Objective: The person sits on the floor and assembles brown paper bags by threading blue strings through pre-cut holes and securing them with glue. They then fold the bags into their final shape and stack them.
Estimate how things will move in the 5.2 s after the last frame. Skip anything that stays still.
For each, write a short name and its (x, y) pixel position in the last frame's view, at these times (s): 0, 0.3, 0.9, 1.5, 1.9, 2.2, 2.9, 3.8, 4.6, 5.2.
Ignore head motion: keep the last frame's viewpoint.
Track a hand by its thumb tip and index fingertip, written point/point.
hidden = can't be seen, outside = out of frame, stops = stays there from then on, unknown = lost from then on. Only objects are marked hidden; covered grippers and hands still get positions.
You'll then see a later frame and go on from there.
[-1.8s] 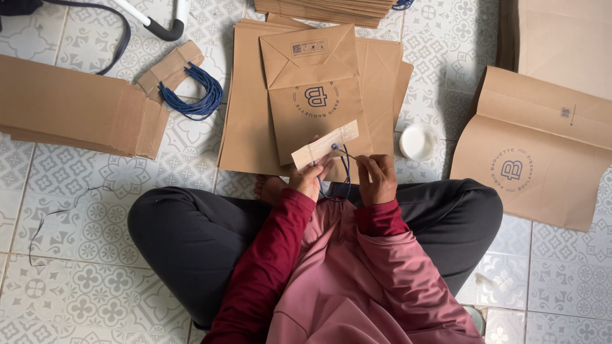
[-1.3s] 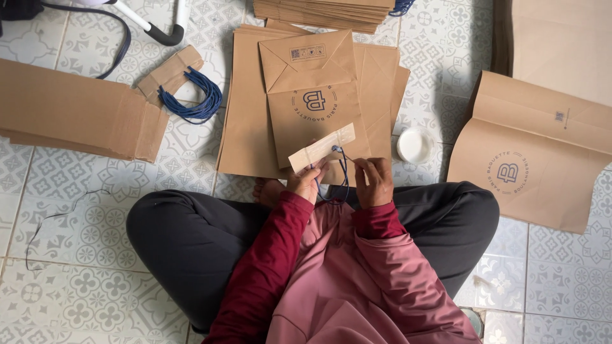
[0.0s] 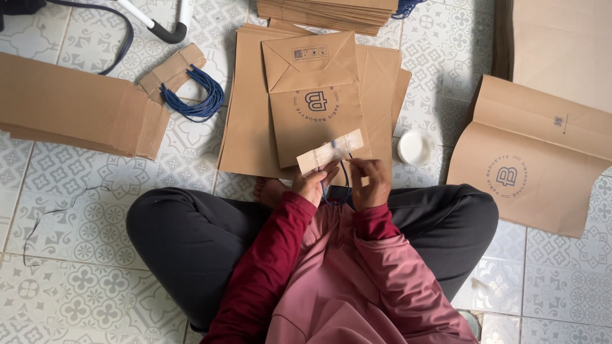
paper handle strip with blue cord: (330, 152) (329, 152) (334, 154) (338, 156) (338, 156) (337, 158) (340, 158) (333, 154) (332, 153) (411, 130)
thin glue brush: (341, 153) (325, 161) (319, 164) (318, 168) (324, 165) (332, 165) (326, 168) (358, 152) (417, 152) (423, 157)
left hand: (330, 172)/(324, 153) (330, 169)/(325, 152) (335, 169)/(329, 155) (337, 172)/(331, 158) (332, 174)/(331, 164) (334, 175)/(333, 163) (335, 178)/(333, 166) (333, 172)/(330, 147) (328, 172)/(328, 155) (311, 165)/(307, 141)
right hand: (354, 164)/(350, 161) (338, 170)/(336, 167) (334, 171)/(331, 169) (333, 171)/(329, 169) (343, 167)/(340, 166) (349, 166)/(347, 164) (344, 168)/(341, 168) (369, 161)/(367, 159) (424, 153)/(431, 146) (416, 158)/(421, 156)

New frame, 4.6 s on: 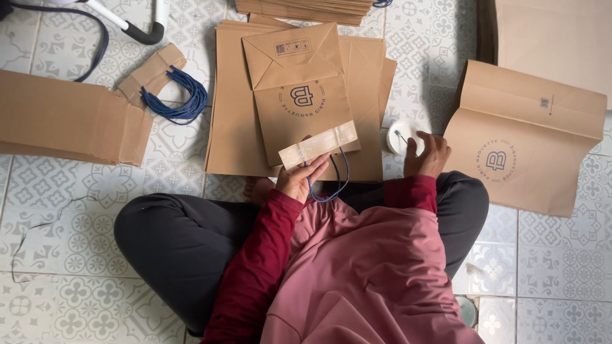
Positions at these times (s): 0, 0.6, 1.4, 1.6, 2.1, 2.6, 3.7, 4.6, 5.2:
paper handle strip with blue cord: (318, 146) (397, 118) (318, 156) (316, 151) (314, 155) (314, 156) (316, 156) (318, 159) (314, 126)
left hand: (315, 166)/(315, 148) (300, 160)/(294, 135) (300, 139)/(305, 133) (300, 141)/(305, 134) (301, 152)/(305, 144) (301, 151)/(305, 145) (305, 153)/(304, 146) (299, 160)/(300, 160) (293, 132)/(295, 129)
right hand: (412, 140)/(419, 133) (404, 146)/(408, 143) (340, 173)/(342, 174) (335, 166)/(338, 164) (334, 163)/(336, 161) (333, 163)/(335, 161) (333, 163)/(336, 162) (346, 151)/(334, 139) (337, 123)/(340, 121)

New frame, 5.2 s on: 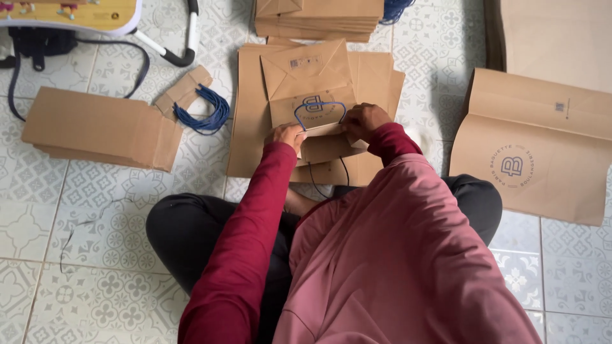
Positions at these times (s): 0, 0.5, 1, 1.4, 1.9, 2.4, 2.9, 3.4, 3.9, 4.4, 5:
paper handle strip with blue cord: (322, 129) (324, 123) (325, 124) (324, 125) (325, 126) (324, 171) hidden hidden hidden hidden hidden
left hand: (303, 135)/(304, 132) (301, 128)/(303, 120) (302, 129)/(304, 122) (291, 130)/(294, 125) (293, 133)/(303, 125) (294, 167)/(303, 149) (318, 146)/(307, 125) (317, 147)/(305, 124) (319, 132)/(312, 117) (316, 125)/(310, 118) (309, 99)/(300, 81)
right hand: (344, 127)/(348, 124) (350, 118)/(351, 117) (348, 120)/(350, 120) (347, 122)/(351, 119) (350, 126)/(352, 120) (345, 161)/(331, 148) (311, 153)/(305, 129) (310, 148)/(300, 124) (304, 167)/(301, 141) (305, 169)/(308, 148) (313, 97)/(314, 77)

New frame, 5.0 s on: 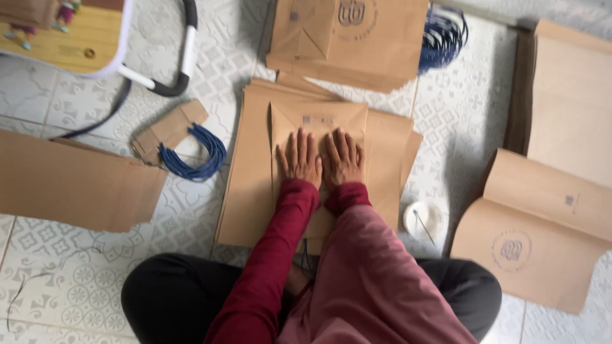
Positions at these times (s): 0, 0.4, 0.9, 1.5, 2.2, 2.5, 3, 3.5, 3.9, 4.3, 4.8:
paper handle strip with blue cord: hidden hidden hidden hidden hidden hidden (321, 244) (318, 248) (317, 254) (378, 317) (388, 234)
folded brown paper bag with logo: (318, 167) (318, 167) (318, 167) (318, 167) (318, 167) (318, 167) (319, 172) (310, 176) (313, 180) (304, 234) (289, 225)
left hand: (319, 159)/(311, 136) (319, 157)/(312, 135) (320, 161)/(314, 138) (308, 229)/(304, 203) (307, 241)/(307, 215) (310, 238)/(306, 211) (279, 219)/(262, 197) (290, 240)/(287, 231) (300, 239)/(296, 235) (179, 282)/(226, 234) (213, 267)/(192, 238)
right hand: (323, 156)/(328, 135) (324, 154)/(334, 133) (325, 158)/(328, 135) (312, 228)/(313, 203) (311, 237)/(308, 216) (314, 231)/(307, 212) (363, 213)/(372, 198) (361, 214)/(368, 198) (350, 234)/(364, 209) (382, 246)/(386, 217) (433, 251)/(386, 219)

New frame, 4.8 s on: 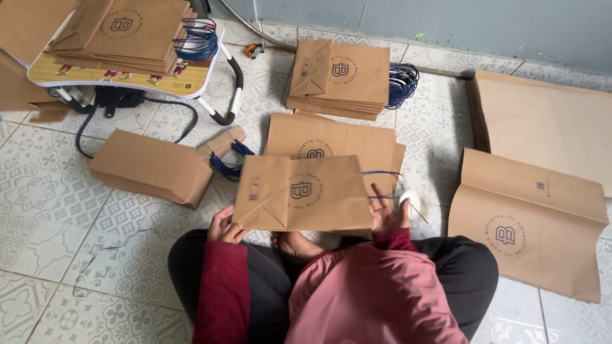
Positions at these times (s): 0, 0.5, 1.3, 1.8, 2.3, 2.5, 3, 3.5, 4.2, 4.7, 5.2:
paper handle strip with blue cord: (373, 185) (357, 188) (395, 118) (404, 47) (391, 69) hidden hidden hidden hidden hidden hidden
folded brown paper bag with logo: (301, 191) (295, 196) (330, 120) (344, 48) (341, 70) (336, 83) stops
flat brown paper bag blank: (329, 162) (329, 162) (329, 162) (329, 162) (329, 162) (329, 162) (329, 162) (329, 162) (315, 179) stops
left hand: (244, 224)/(230, 204) (247, 225)/(241, 207) (271, 150)/(271, 134) (287, 68)/(286, 53) (292, 94)/(289, 81) (291, 92)/(283, 79) (360, 219)/(356, 226) (338, 298)/(349, 290) (252, 200)/(244, 189) (242, 190)/(241, 189) (246, 184)/(245, 179)
right hand: (411, 199)/(374, 186) (352, 221)/(355, 206) (379, 155)/(390, 149) (388, 82)/(397, 75) (377, 101)/(391, 95) (381, 104)/(400, 96) (362, 180)/(368, 170) (361, 218)/(377, 204) (374, 206)/(381, 203) (386, 202)/(388, 201) (396, 192)/(393, 186)

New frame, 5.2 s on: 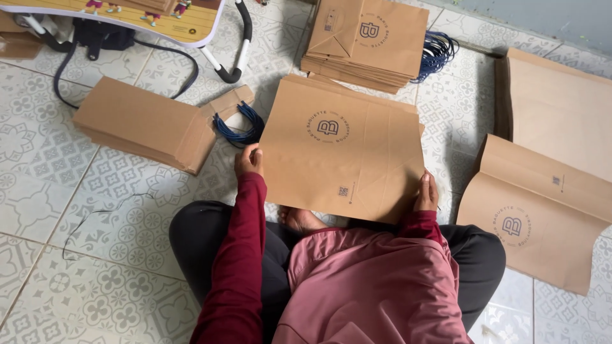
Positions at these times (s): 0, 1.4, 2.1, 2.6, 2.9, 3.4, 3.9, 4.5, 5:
flat brown paper bag blank: (342, 149) (350, 122) (344, 123) (343, 125) (341, 124) (344, 127) (336, 128) stops
left hand: (258, 150)/(257, 144) (275, 148)/(265, 157) (293, 156)/(289, 129) (317, 171)/(311, 149) (316, 173)/(311, 151) (291, 174)/(274, 149) (281, 171)/(266, 149) (283, 172)/(261, 161) (283, 171)/(262, 160)
right hand: (428, 174)/(424, 166) (411, 162)/(427, 160) (328, 177)/(329, 158) (326, 177)/(325, 158) (320, 175)/(323, 154) (371, 178)/(383, 161) (359, 188)/(376, 172) (329, 189)/(350, 174) (364, 185)/(387, 174)

